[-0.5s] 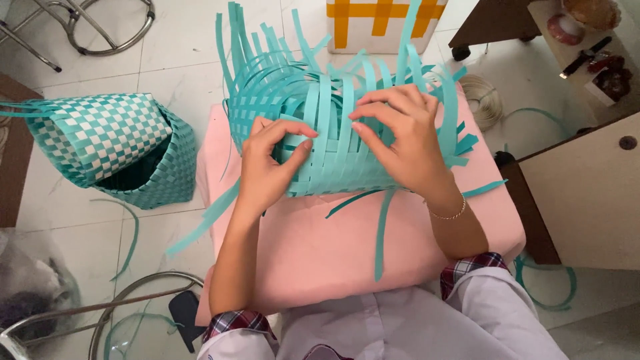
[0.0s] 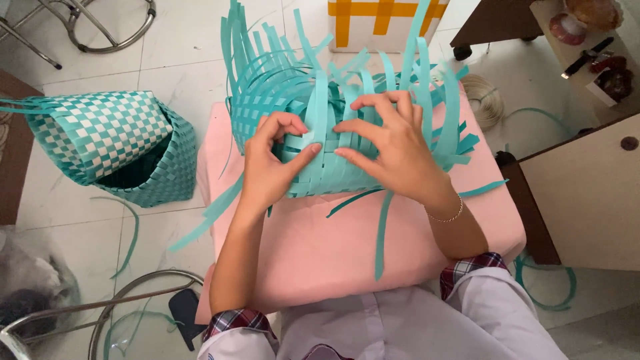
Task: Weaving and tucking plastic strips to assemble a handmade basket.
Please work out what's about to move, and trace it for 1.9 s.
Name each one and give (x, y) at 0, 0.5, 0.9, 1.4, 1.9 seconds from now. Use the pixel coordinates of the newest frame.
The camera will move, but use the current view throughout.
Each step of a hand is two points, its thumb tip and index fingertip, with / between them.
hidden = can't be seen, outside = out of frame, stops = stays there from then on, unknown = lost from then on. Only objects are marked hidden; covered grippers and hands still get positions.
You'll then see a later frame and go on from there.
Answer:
left hand: (319, 146)/(305, 132) (331, 167)/(311, 125) (328, 155)/(311, 118) (337, 150)/(337, 124) (343, 159)/(349, 130)
right hand: (341, 146)/(340, 135) (339, 140)/(343, 136) (338, 130)/(340, 132) (336, 134)/(342, 137) (335, 144)/(344, 151)

